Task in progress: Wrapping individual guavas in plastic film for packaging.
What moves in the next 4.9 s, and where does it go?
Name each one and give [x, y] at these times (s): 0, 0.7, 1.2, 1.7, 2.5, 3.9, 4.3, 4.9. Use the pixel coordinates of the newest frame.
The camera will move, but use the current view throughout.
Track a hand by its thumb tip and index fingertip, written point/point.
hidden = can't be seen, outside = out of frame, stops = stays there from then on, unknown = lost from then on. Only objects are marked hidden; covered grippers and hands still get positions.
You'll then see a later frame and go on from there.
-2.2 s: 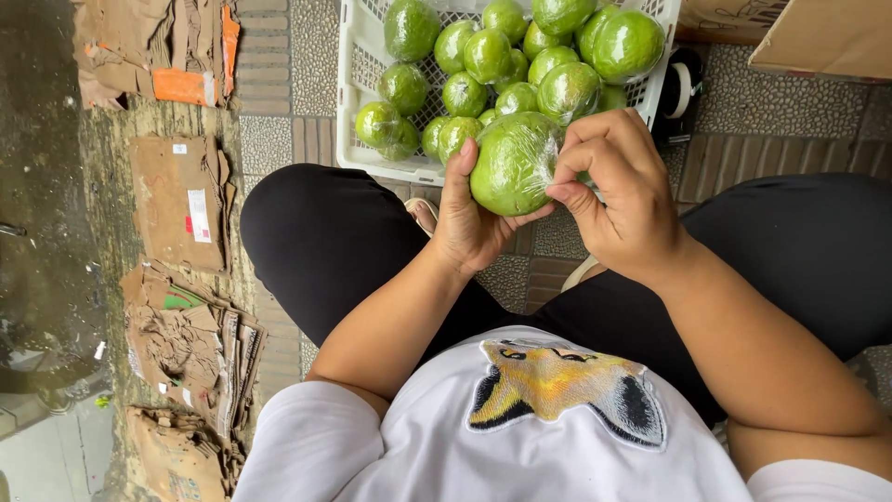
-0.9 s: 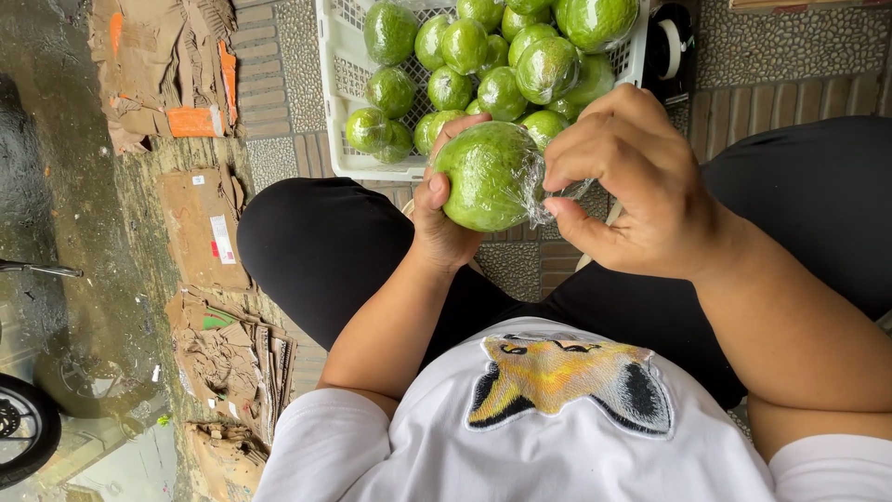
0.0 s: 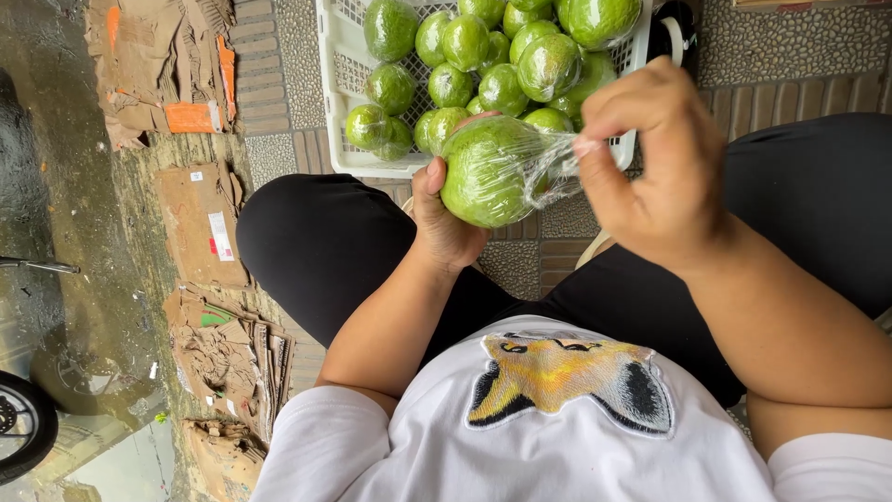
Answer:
green guava in plastic film: [491, 172] [490, 165] [492, 163] [495, 163] [525, 215] [504, 171] [517, 206] [542, 175]
left hand: [439, 166]/[491, 122] [440, 149]/[502, 125] [439, 146]/[502, 125] [447, 141]/[515, 130] [571, 220]/[562, 166] [453, 139]/[463, 141] [484, 205]/[482, 183] [502, 165]/[507, 154]
right hand: [589, 126]/[599, 134] [606, 118]/[624, 64] [553, 178]/[564, 142] [570, 233]/[616, 33] [505, 189]/[527, 200] [497, 225]/[517, 120] [566, 148]/[498, 191] [576, 147]/[533, 146]

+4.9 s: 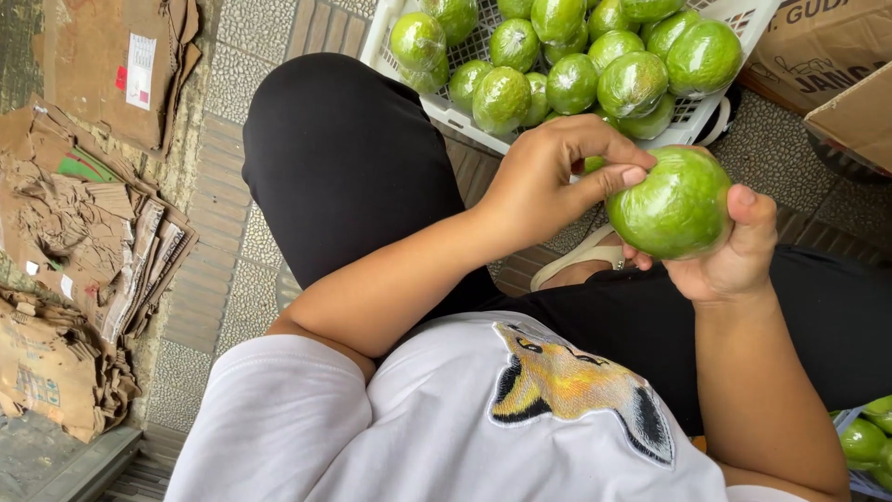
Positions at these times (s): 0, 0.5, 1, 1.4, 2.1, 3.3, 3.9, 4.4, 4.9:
green guava in plastic film: [670, 202] [657, 215] [634, 210] [610, 229] [618, 255] [619, 185] [586, 172] [572, 171] [554, 160]
left hand: [642, 174]/[647, 165] [629, 178]/[678, 171] [599, 167]/[627, 186] [590, 176]/[605, 224] [606, 211]/[614, 229] [615, 183]/[613, 141] [587, 193]/[566, 132] [540, 190]/[548, 128] [581, 191]/[529, 116]
right hand: [733, 194]/[658, 166] [709, 254]/[686, 164] [784, 141]/[772, 148] [690, 170]/[689, 173] [687, 161]/[681, 170] [747, 164]/[751, 153] [611, 216]/[639, 163] [605, 197]/[636, 179] [596, 193]/[631, 185]

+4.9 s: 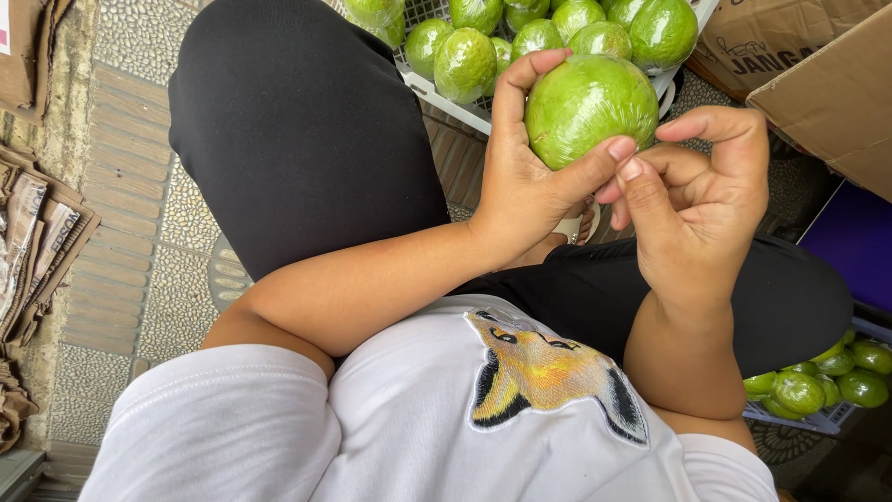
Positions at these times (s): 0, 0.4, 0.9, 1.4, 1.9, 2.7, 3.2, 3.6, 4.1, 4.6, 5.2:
green guava in plastic film: [591, 114] [597, 113] [676, 190] [608, 165] [588, 168] [580, 160] [584, 164] [583, 167] [600, 174] [596, 164] [589, 160]
left hand: [624, 149]/[560, 63] [629, 162]/[560, 57] [682, 258]/[704, 166] [573, 103]/[608, 124] [563, 109]/[596, 138] [547, 100]/[565, 117] [556, 104]/[569, 124] [557, 110]/[575, 126] [574, 121]/[609, 121] [573, 114]/[597, 110] [565, 109]/[591, 107]
right hand: [631, 152]/[675, 142] [638, 154]/[695, 151] [725, 209]/[662, 149] [610, 226]/[674, 163] [629, 204]/[606, 200] [681, 236]/[708, 221] [686, 205]/[672, 203] [676, 204]/[716, 191] [706, 195]/[747, 209] [682, 189]/[688, 178] [688, 206]/[679, 183]

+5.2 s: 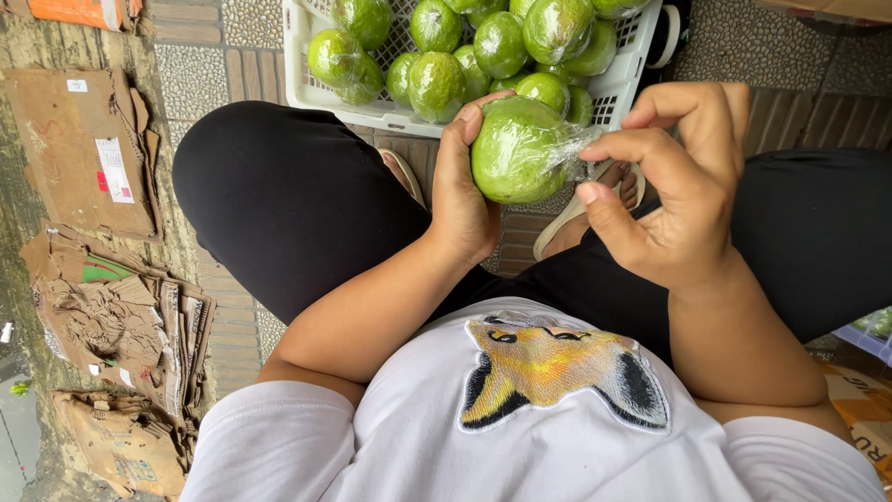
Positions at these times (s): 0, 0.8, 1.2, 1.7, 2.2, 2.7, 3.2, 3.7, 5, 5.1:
left hand: [472, 115]/[509, 99] [478, 114]/[520, 99] [469, 108]/[512, 98] [481, 121]/[514, 98] [475, 114]/[522, 100] [461, 109]/[502, 94] [489, 111]/[523, 105] [486, 109]/[524, 103] [476, 105]/[505, 110] [486, 108]/[522, 118]
right hand: [589, 177]/[589, 152] [566, 190]/[590, 148] [645, 147]/[652, 149] [586, 158]/[602, 156] [672, 142]/[659, 153] [671, 136]/[709, 136] [611, 133]/[618, 126] [616, 182]/[628, 155] [536, 226]/[582, 96] [577, 149]/[574, 160]

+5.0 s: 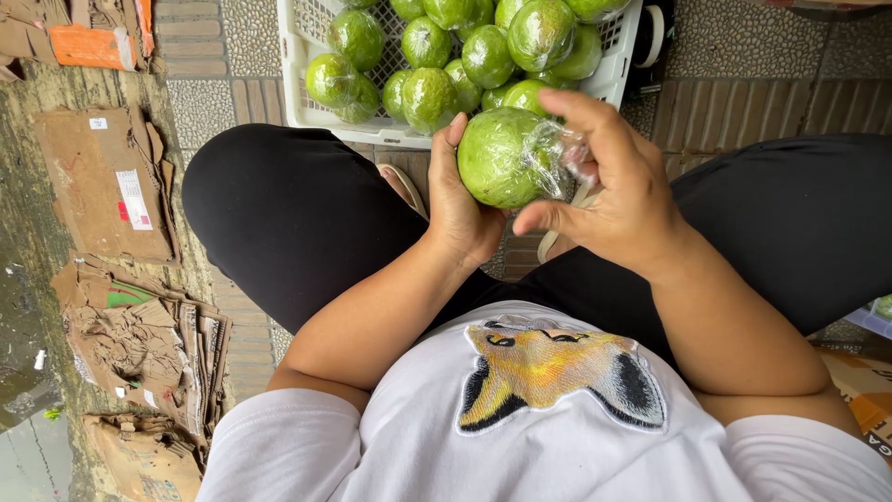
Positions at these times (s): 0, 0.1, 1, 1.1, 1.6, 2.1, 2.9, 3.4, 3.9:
green guava in plastic film: [509, 159] [514, 162] [537, 154] [540, 153] [555, 148] [530, 164] [561, 189] [558, 155] [552, 155]
left hand: [458, 119]/[488, 122] [468, 121]/[505, 128] [552, 174]/[576, 140] [536, 167]/[567, 144] [492, 98]/[519, 77] [474, 101]/[482, 112] [510, 153]/[513, 138] [508, 118]/[503, 118] [493, 114]/[503, 124]
right hand: [518, 229]/[552, 103] [549, 154]/[550, 164] [539, 161]/[522, 176] [534, 171]/[524, 180] [528, 214]/[567, 89] [506, 221]/[555, 119] [628, 162]/[527, 135] [599, 146]/[558, 93] [542, 204]/[578, 107]

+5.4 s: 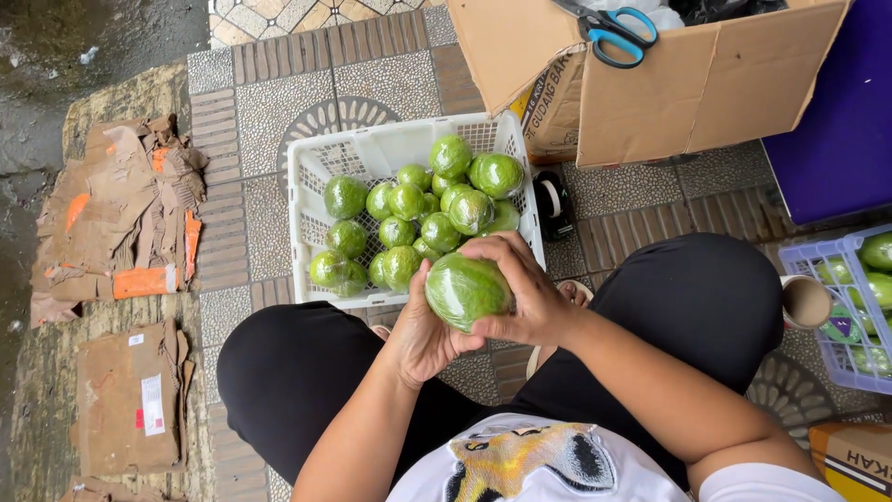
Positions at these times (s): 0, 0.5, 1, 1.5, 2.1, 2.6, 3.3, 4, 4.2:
green guava in plastic film: [467, 290] [455, 285] [449, 297] [434, 311] [433, 286] [447, 282] [454, 262] [449, 286] [448, 282]
left hand: [425, 250]/[486, 279] [405, 266]/[470, 258] [405, 275]/[468, 268] [373, 275]/[454, 286] [384, 265]/[448, 254] [402, 260]/[459, 254] [408, 250]/[448, 248] [402, 271]/[454, 265] [420, 271]/[438, 261]

